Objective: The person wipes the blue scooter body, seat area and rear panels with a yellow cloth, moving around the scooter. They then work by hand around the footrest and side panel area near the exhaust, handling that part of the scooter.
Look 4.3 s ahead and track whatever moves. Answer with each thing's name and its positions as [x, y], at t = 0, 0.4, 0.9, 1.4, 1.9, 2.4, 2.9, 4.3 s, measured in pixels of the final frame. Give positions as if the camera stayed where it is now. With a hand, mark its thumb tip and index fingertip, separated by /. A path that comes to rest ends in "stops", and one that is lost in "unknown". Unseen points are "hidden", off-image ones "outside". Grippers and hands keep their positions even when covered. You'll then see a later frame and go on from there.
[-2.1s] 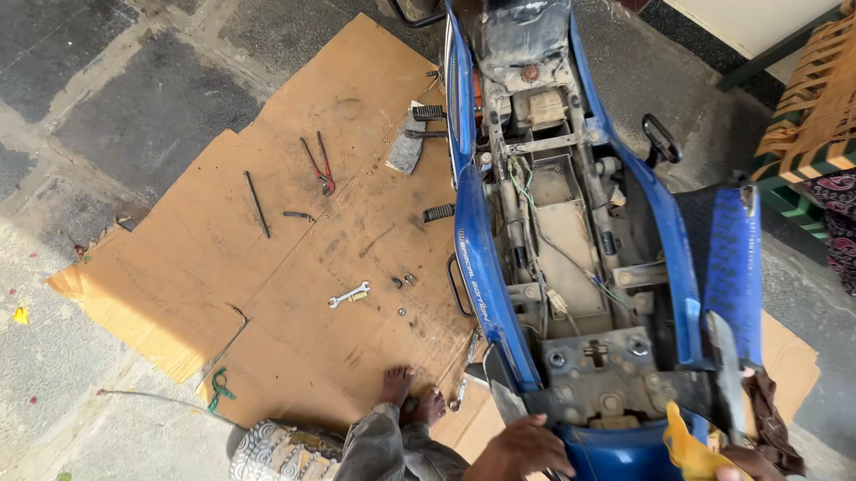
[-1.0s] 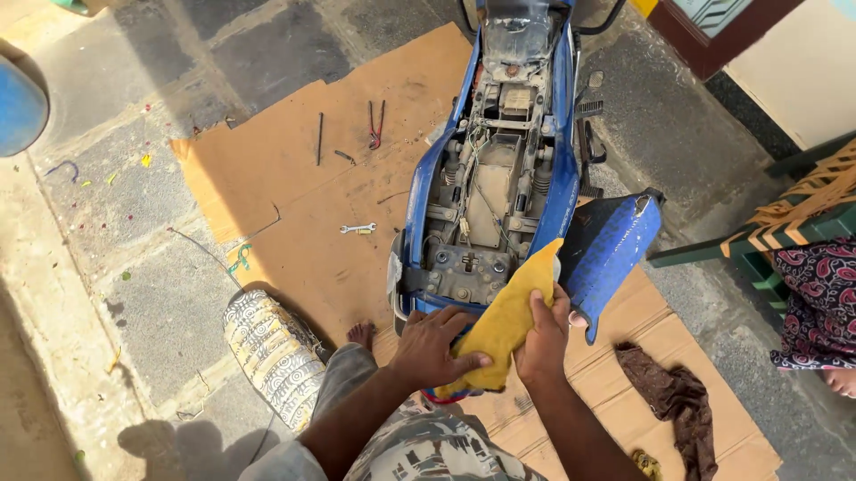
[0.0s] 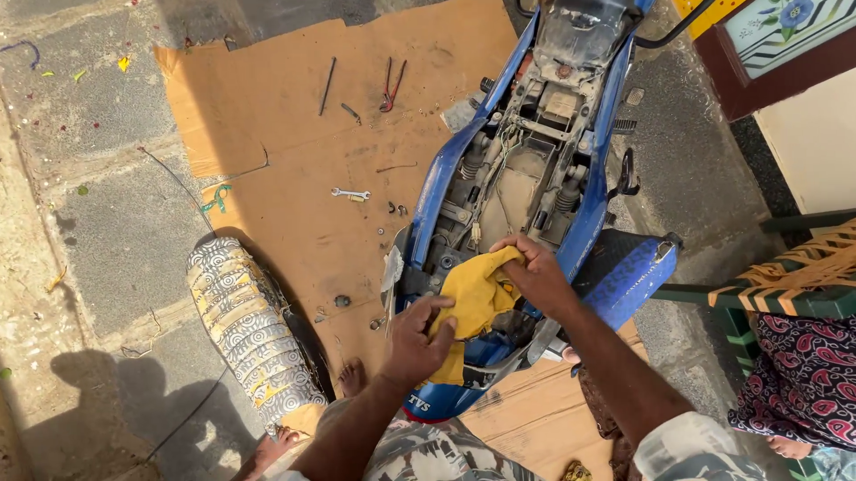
yellow cloth: [475, 294] [455, 290] [508, 224] [500, 224] [481, 224] [488, 201] [495, 202] [497, 209]
left hand: [455, 319]/[451, 304] [441, 295]/[448, 282] [453, 323]/[448, 329] [452, 349]/[440, 365] [450, 352]/[437, 367] [454, 356]/[443, 374] [452, 371]/[441, 389] [463, 420]/[453, 443]
right hand: [501, 260]/[496, 251] [452, 310]/[463, 263] [515, 224]/[529, 198] [503, 205]/[494, 198] [496, 219]/[480, 211] [494, 203]/[480, 190] [502, 218]/[487, 210] [508, 212]/[505, 194]

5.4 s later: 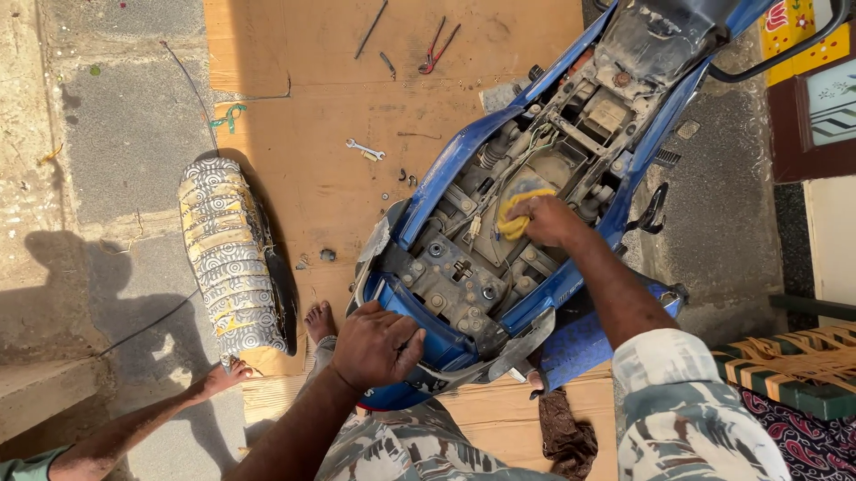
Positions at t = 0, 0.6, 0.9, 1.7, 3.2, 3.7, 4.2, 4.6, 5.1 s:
yellow cloth: [518, 212] [559, 183] [581, 161] [580, 179] hidden hidden [519, 245] [545, 201] [552, 162]
patterned scooter seat: [234, 261] [234, 261] [234, 261] [234, 261] [213, 309] [239, 279] [265, 130] [280, 32] outside
left hand: [422, 334]/[402, 344] [419, 321]/[398, 331] [412, 313]/[393, 324] [413, 305]/[392, 314] [260, 398]/[259, 391] [243, 363]/[243, 358] [249, 148]/[235, 166] [248, 27]/[232, 15] outside
right hand: [535, 214]/[517, 200] [566, 190]/[552, 174] [580, 185]/[576, 157] [590, 188]/[574, 178] unknown

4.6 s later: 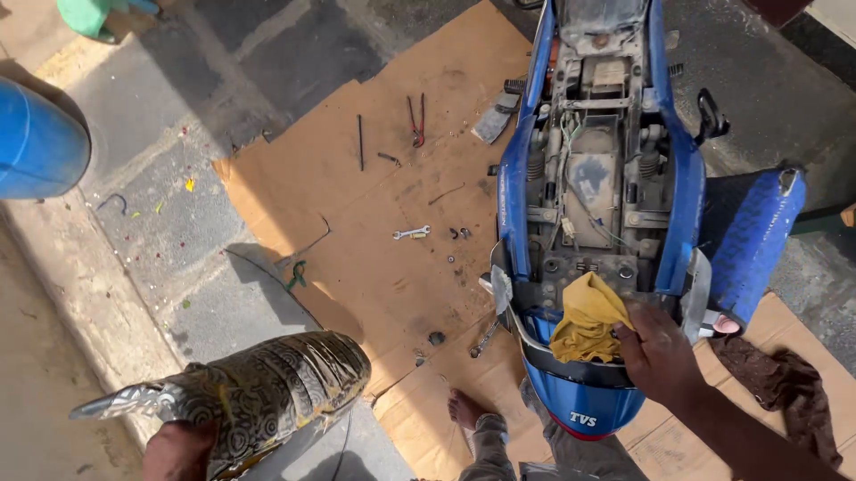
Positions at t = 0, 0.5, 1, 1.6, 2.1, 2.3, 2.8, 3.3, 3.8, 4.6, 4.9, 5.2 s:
yellow cloth: [588, 321] [549, 286] [578, 272] [659, 361] [684, 400] [651, 405] [619, 417] [604, 404] [624, 383] [607, 369] [592, 346] [578, 276]
patterned scooter seat: [247, 394] [205, 272] [242, 84] [487, 156] [560, 247] [554, 234] [549, 211] [546, 212] [549, 170] [540, 183] [548, 183] [543, 203]
left hand: [218, 425]/[203, 426] [80, 341]/[37, 332] outside [391, 189]/[420, 176] [449, 211]/[477, 233] [479, 211]/[476, 221] [491, 271]/[468, 245] [497, 282]/[449, 260] [492, 278]/[461, 269] [494, 286]/[450, 268] [496, 267]/[454, 238] [516, 225]/[501, 195]
right hand: [624, 328]/[625, 304] [552, 244]/[539, 225] [546, 237]/[516, 157] [603, 266]/[600, 229] [644, 290]/[635, 299] [637, 303]/[686, 288] [594, 320]/[649, 270] [572, 305]/[603, 251] [612, 285]/[649, 266] [582, 279]/[636, 246] [569, 264]/[591, 234] [569, 207]/[579, 201]

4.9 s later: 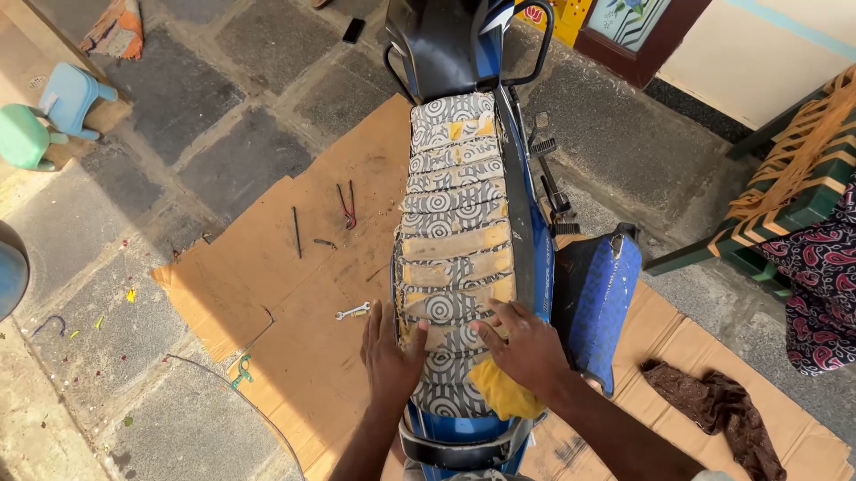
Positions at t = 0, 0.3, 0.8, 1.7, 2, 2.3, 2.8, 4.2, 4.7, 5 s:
yellow cloth: [502, 389] [492, 320] [497, 327] [497, 347] [494, 351] [471, 350] [510, 283] [518, 235] [522, 264] [525, 229]
patterned scooter seat: [457, 251] [460, 261] [448, 220] [453, 213] [453, 217] [433, 207] stops
left hand: [425, 329]/[387, 306] [438, 284]/[422, 259] [420, 308]/[384, 293] [440, 326]/[378, 302] [442, 327]/[388, 299] [478, 367]/[442, 313] [449, 365]/[423, 335] [434, 350]/[432, 351] stops
right hand: [478, 326]/[493, 295] [479, 263]/[486, 256] [487, 272]/[526, 245] [485, 295]/[534, 276] [486, 295]/[527, 275] [481, 286]/[499, 276] [503, 282]/[537, 244] [514, 239]/[524, 222] [524, 241]/[545, 248] [518, 222]/[544, 207]

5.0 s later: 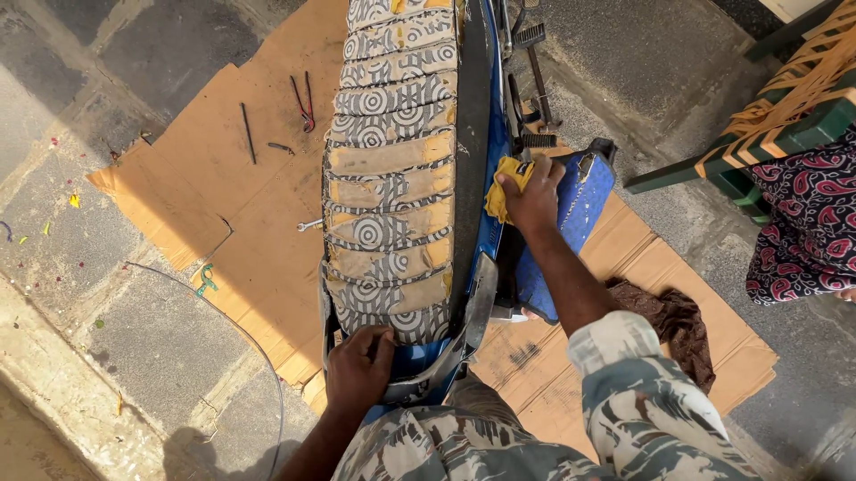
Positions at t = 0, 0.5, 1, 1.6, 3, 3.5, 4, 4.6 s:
yellow cloth: [506, 188] [511, 188] [495, 190] [488, 226] [500, 215] [476, 290] [454, 325] [440, 329]
left hand: [390, 335]/[389, 333] [390, 337]/[389, 336] [382, 334]/[381, 331] [376, 332]/[376, 328] [381, 332]/[379, 329] [385, 319]/[383, 316] [410, 331]/[404, 312] [411, 323]/[401, 295]
right hand: [498, 180]/[530, 163] [503, 202]/[516, 158] [497, 202]/[496, 173] [491, 231]/[491, 208] [501, 212]/[519, 205] [470, 319]/[473, 284] [456, 333]/[461, 305] [451, 345]/[453, 304]

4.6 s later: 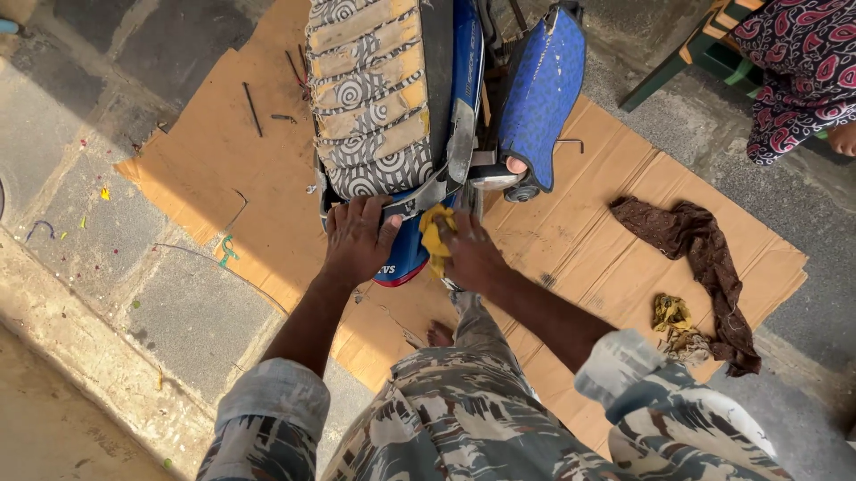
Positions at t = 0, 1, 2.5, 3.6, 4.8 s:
yellow cloth: [436, 237] hidden [634, 380] outside [476, 85]
left hand: [397, 217]/[387, 197] [394, 236]/[385, 211] [398, 234]/[379, 205] [406, 13]/outside [405, 7]/[335, 6]
right hand: [449, 252]/[444, 211] [467, 214]/[484, 191] [625, 388]/[636, 394] outside [470, 70]/[471, 80]

